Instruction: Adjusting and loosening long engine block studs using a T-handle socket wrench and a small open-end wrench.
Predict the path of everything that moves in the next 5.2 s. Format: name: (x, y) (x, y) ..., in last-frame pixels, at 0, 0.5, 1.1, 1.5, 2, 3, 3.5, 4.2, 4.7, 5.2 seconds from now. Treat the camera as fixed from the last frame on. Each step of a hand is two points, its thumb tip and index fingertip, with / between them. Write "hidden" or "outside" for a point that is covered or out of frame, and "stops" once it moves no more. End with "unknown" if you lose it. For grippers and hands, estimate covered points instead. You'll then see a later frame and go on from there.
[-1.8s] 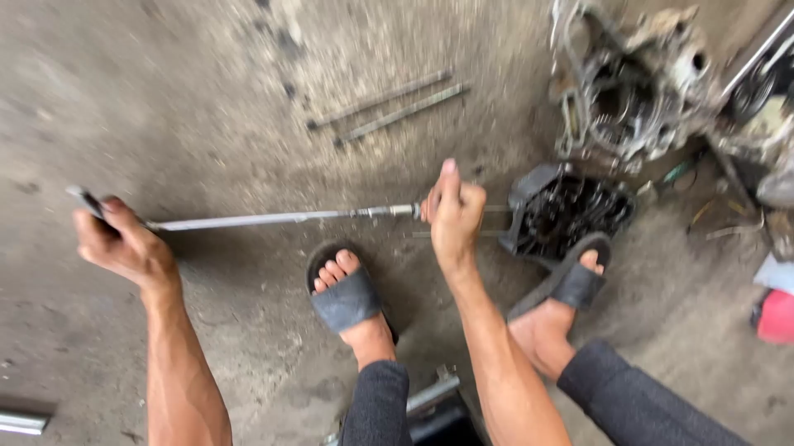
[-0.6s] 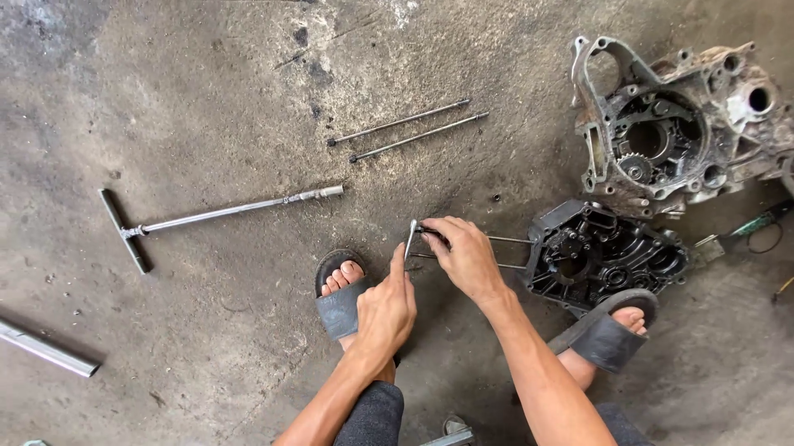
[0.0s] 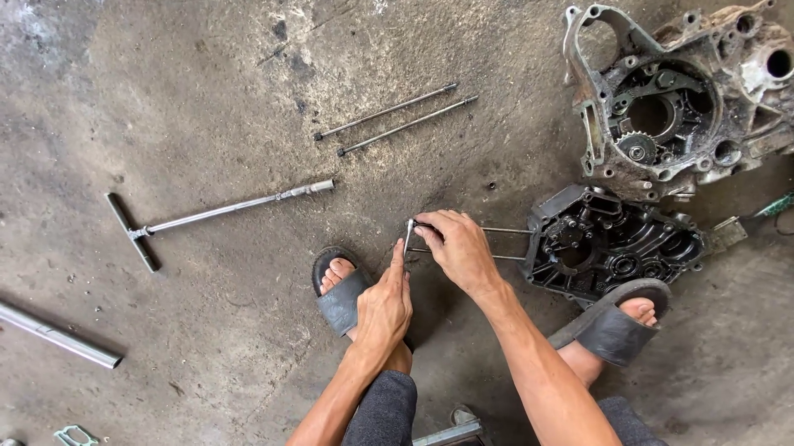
small open-end wrench: (407, 239) (410, 238) (406, 250) (403, 249) (404, 234) (416, 265) (409, 289) (409, 316) (410, 264) (418, 328)
long engine stud: (494, 229) (494, 228) (492, 229) (490, 229) (483, 238) (528, 282) (523, 270) (511, 267) (519, 290) (513, 271)
black crankcase half: (610, 245) (610, 245) (610, 245) (610, 245) (610, 245) (620, 268) (630, 273) stops
left hand: (405, 275)/(403, 241) (407, 280)/(404, 246) (400, 277)/(405, 256) (396, 268)/(407, 304) (401, 244)/(400, 259) (399, 232)/(414, 213) (397, 321)/(406, 291) (422, 372)/(420, 322) (396, 208)/(412, 180) (423, 407)/(435, 384)
right hand: (418, 229)/(412, 221) (419, 226)/(413, 222) (418, 232)/(415, 222) (417, 230)/(414, 221) (414, 236)/(411, 227) (436, 288)/(427, 278) (431, 279)/(429, 266) (424, 277)/(421, 260) (438, 300)/(426, 299) (427, 281)/(425, 269)

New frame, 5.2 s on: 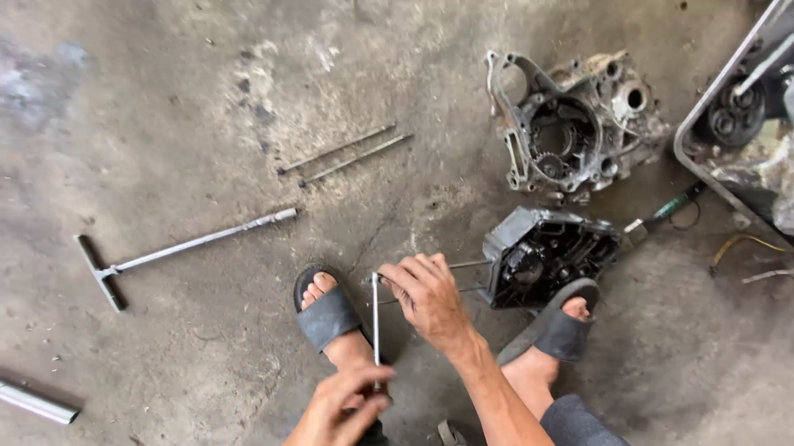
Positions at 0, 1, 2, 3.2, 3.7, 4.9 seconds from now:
small open-end wrench: (376, 325) hidden (361, 294) (353, 285) (350, 247) (348, 280)
left hand: (384, 398)/(394, 375) (405, 307)/(389, 286) (342, 289)/(346, 265) (331, 258)/(334, 235) (338, 205)/(310, 155) (322, 259)/(307, 217)
right hand: (383, 282)/(380, 272) (385, 289)/(381, 277) (387, 289)/(378, 278) (381, 298)/(373, 286) (371, 293)/(371, 284) (371, 299)/(370, 287)

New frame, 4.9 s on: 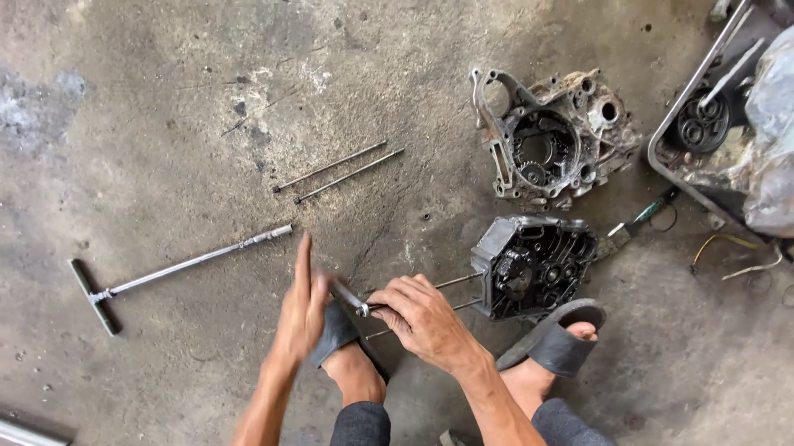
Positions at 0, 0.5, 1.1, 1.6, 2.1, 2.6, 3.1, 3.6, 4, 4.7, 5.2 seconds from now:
small open-end wrench: (349, 296) (348, 283) (346, 298) (337, 269) (333, 262) (353, 314) (305, 313) (316, 299) (272, 290) (261, 287) (277, 301)
long engine stud: (444, 284) (442, 282) (444, 279) (429, 274) (429, 272) (434, 268) (394, 286) (406, 260) (415, 241) (387, 236) (392, 275)
left hand: (324, 277)/(307, 237) (325, 247)/(303, 201) (329, 285)/(317, 241) (318, 233)/(298, 199) (324, 254)/(306, 202) (308, 370)/(316, 298) (312, 327)/(304, 290) (320, 305)/(325, 294) (279, 297)/(287, 284) (276, 279)/(272, 267) (273, 319)/(269, 314)
right hand: (372, 313)/(371, 302) (376, 309)/(370, 301) (369, 301)/(368, 304) (363, 293)/(358, 291) (359, 303)/(358, 288) (366, 298)/(357, 282) (318, 318)/(309, 307) (333, 298)/(327, 284) (358, 274)/(356, 265) (334, 263)/(329, 260) (319, 281)/(317, 272)

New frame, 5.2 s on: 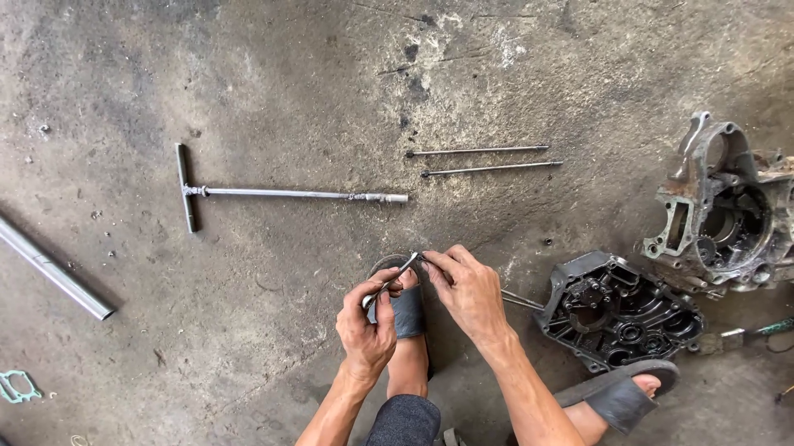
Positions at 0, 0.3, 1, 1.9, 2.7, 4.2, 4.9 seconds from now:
T-handle socket wrench: (288, 193) (288, 193) (288, 193) (288, 193) (288, 209) (314, 194) (301, 198)
small open-end wrench: (392, 278) (396, 282) (416, 269) (447, 231) (433, 239) (434, 234) (439, 236)
long engine stud: (506, 294) (510, 303) (510, 278) (536, 247) (526, 249) (526, 238) (528, 239)
left hand: (382, 294)/(380, 287) (392, 304)/(391, 293) (406, 308)/(403, 277) (445, 251)/(436, 239) (186, 170)/(170, 181) (183, 122)/(203, 124) (216, 119)/(202, 160)
right hand: (425, 266)/(424, 256) (424, 267)/(424, 256) (423, 260)/(425, 242) (459, 225)/(453, 219) (449, 225)/(444, 221) (448, 218)/(443, 215) (450, 226)/(447, 219)

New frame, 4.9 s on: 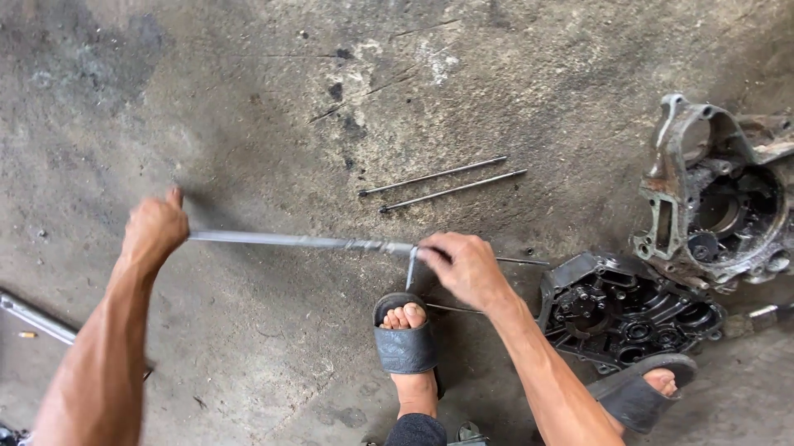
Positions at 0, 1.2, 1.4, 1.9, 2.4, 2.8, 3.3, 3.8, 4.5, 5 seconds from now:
small open-end wrench: (411, 270) (412, 288) (409, 288) (410, 288) (410, 286) (414, 273) (420, 266) (426, 261) (462, 242) (391, 300)
long engine stud: (504, 259) (532, 276) (532, 277) (534, 277) (532, 279) (532, 275) (526, 269) (525, 263) (546, 196) (546, 196)
left hand: (179, 190)/(178, 231) (226, 238)/(238, 239) (214, 243)/(232, 229) (235, 240)/(241, 235) (211, 266)/(221, 267) (415, 278)/(417, 255) (425, 245)/(424, 263) (419, 282)/(417, 279) (458, 256)/(449, 241) (422, 318)/(424, 297)
right hand: (419, 258)/(418, 249) (429, 273)/(425, 267) (428, 273)/(423, 268) (429, 273)/(425, 266) (428, 269)/(423, 263) (427, 271)/(422, 259) (429, 270)/(420, 258) (436, 262)/(427, 253) (522, 220)/(524, 207) (465, 303)/(462, 292)

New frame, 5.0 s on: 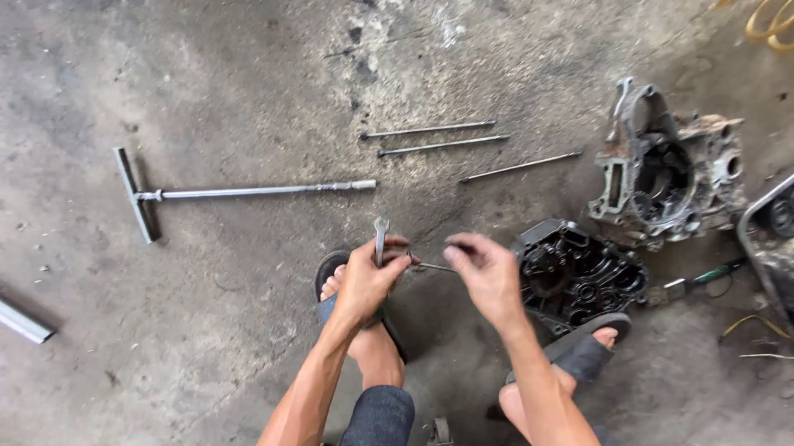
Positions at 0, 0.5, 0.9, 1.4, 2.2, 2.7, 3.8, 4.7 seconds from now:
small open-end wrench: (380, 245) (362, 290) (372, 249) (372, 251) (371, 265) (381, 264) (387, 263) (388, 264)
left hand: (410, 262)/(411, 245) (396, 308)/(395, 310) (393, 270)/(392, 273) (394, 275)/(392, 278) (398, 285)/(398, 270) (407, 272)/(403, 287) (410, 273)/(410, 272) (413, 280)/(410, 265)
right hand: (450, 251)/(448, 242) (400, 314)/(398, 305) (417, 278)/(421, 257) (422, 279)/(416, 275) (429, 281)/(422, 278) stops

